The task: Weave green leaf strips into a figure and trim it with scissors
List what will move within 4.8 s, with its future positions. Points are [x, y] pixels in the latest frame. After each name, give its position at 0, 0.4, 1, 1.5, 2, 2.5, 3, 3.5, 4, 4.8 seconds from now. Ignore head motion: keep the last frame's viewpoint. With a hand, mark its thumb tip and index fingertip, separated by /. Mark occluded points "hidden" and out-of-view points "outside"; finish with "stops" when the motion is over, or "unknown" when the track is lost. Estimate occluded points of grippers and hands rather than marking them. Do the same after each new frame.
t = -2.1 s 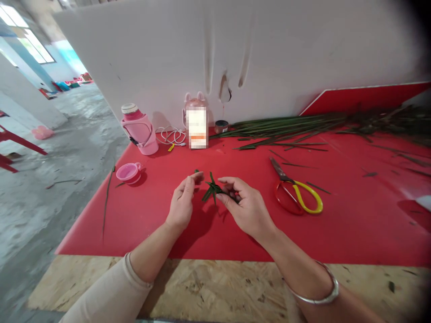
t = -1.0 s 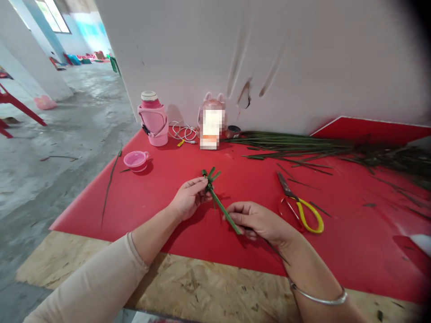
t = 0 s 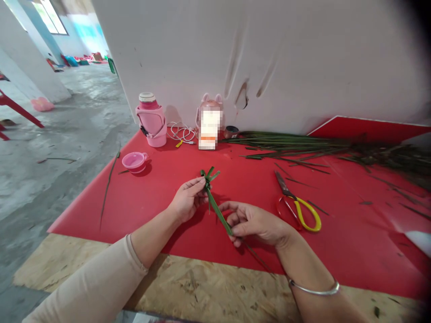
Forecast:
woven green leaf figure: [209, 191] [212, 191] [217, 194] [221, 199] stops
left hand: [208, 181]/[208, 181] [209, 182]/[209, 182] [213, 185]/[214, 187] [218, 190]/[218, 194] [218, 191]/[221, 192] [221, 195]/[221, 195] stops
right hand: [232, 234]/[219, 214] [218, 218]/[218, 216] [219, 200]/[219, 206] [219, 202]/[221, 208] [222, 202]/[223, 205] stops

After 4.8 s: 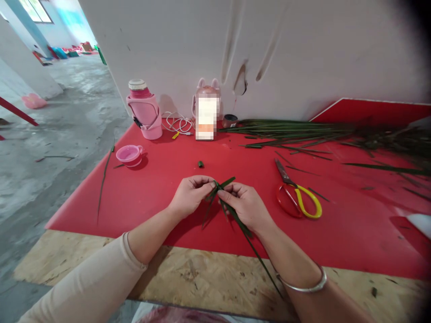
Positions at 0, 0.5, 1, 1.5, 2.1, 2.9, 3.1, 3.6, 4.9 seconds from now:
woven green leaf figure: [220, 191] [220, 192] [226, 190] [220, 190] [221, 179] [206, 174] [207, 175] [212, 182] [214, 190]
left hand: [218, 183]/[218, 187] [217, 185]/[217, 191] [221, 186]/[221, 187] [215, 179]/[215, 184] [208, 171]/[211, 170] [200, 173]/[196, 169] [202, 174]/[198, 170] [208, 181]/[203, 178] [210, 183]/[208, 185]
right hand: [218, 190]/[221, 195] [218, 191]/[220, 195] [223, 185]/[226, 191] [220, 186]/[221, 194] [228, 189]/[224, 183] [242, 182]/[240, 187] [239, 186]/[241, 183] [229, 192]/[225, 192] [220, 199]/[212, 200]

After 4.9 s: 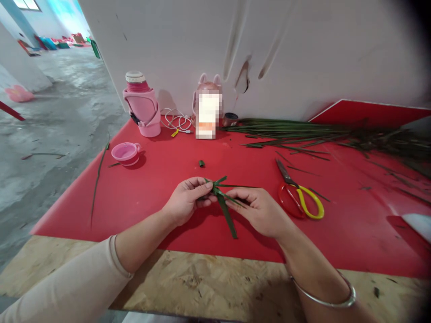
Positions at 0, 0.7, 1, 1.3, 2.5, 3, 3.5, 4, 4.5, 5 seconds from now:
woven green leaf figure: [218, 191] [219, 189] [219, 189] [220, 189] [222, 193] [223, 193] [217, 192] [218, 199] [222, 198] [218, 200]
left hand: [214, 184]/[211, 186] [214, 186]/[211, 185] [217, 186]/[212, 187] [218, 187]/[213, 189] [215, 185]/[214, 189] [216, 184]/[216, 186] [207, 179]/[206, 181] [213, 192]/[215, 194] [216, 188]/[218, 188] [218, 188]/[216, 193]
right hand: [225, 201]/[216, 201] [227, 195]/[223, 194] [226, 194]/[223, 193] [227, 193]/[223, 192] [225, 190]/[225, 195] [227, 189]/[228, 196] [243, 217]/[226, 214] [215, 202]/[216, 192] [220, 198]/[219, 191] [217, 199]/[218, 197]

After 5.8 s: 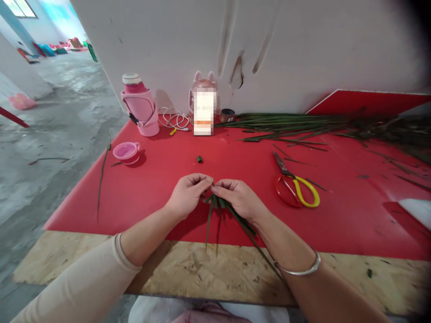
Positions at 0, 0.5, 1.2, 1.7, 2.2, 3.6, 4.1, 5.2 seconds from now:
woven green leaf figure: [218, 199] [212, 182] [207, 181] [205, 182] [215, 195] [222, 201] [218, 195] [217, 188]
left hand: [214, 178]/[212, 186] [206, 171]/[206, 177] [201, 167]/[199, 175] [197, 168]/[198, 170] [207, 172]/[213, 174] [217, 190]/[217, 195] [212, 182]/[212, 187] [212, 181]/[215, 185]
right hand: [211, 187]/[211, 193] [236, 173]/[235, 177] [208, 198]/[217, 215] [240, 171]/[235, 176] [212, 193]/[210, 191] [223, 190]/[220, 193] [215, 193]/[214, 191] [213, 191]/[211, 188]

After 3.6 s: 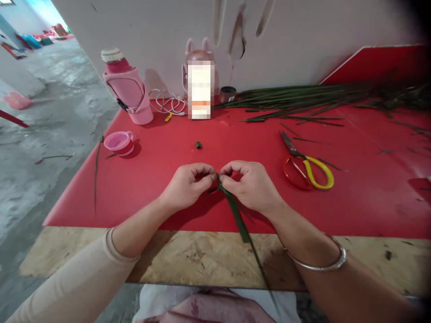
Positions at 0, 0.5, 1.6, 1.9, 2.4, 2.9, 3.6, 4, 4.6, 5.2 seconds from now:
woven green leaf figure: [223, 188] [218, 182] [216, 174] [216, 176] [221, 192] [221, 189] [219, 181] [217, 169] [215, 171] [213, 172]
left hand: [216, 177]/[217, 182] [211, 168]/[211, 173] [210, 167]/[214, 172] [210, 168]/[212, 174] [215, 183]/[218, 190] [217, 178]/[221, 183] [215, 173]/[214, 169] [207, 163]/[208, 166] [201, 161]/[199, 165] [205, 162]/[208, 167]
right hand: [223, 176]/[221, 180] [214, 180]/[213, 178] [211, 178]/[210, 175] [211, 177]/[209, 179] [221, 179]/[218, 182] [222, 175]/[219, 180] [220, 170]/[221, 172] [219, 169]/[222, 166] [221, 184]/[226, 187] [223, 158]/[221, 163]

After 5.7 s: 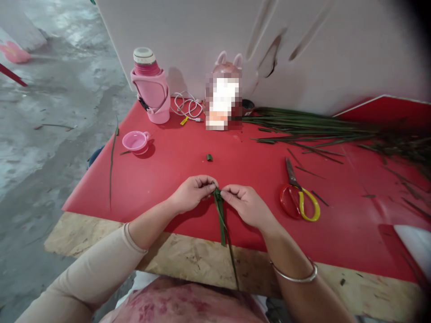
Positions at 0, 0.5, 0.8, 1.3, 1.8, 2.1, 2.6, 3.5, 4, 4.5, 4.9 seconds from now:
woven green leaf figure: [218, 197] [218, 198] [219, 191] [219, 190] [216, 198] [216, 203] [218, 200] [224, 200] [227, 202] stops
left hand: [220, 185]/[218, 189] [222, 188]/[220, 188] [218, 184]/[215, 178] [214, 177]/[214, 186] [217, 182]/[211, 191] [218, 185]/[215, 193] [217, 183]/[216, 188] [219, 190]/[220, 192] [221, 190]/[221, 195] stops
right hand: [221, 192]/[218, 199] [221, 189]/[218, 192] [227, 186]/[227, 183] [220, 191]/[218, 193] [226, 187]/[227, 178] [214, 194]/[211, 197] [215, 191]/[213, 191] [221, 192]/[220, 194] [222, 192]/[221, 196] stops

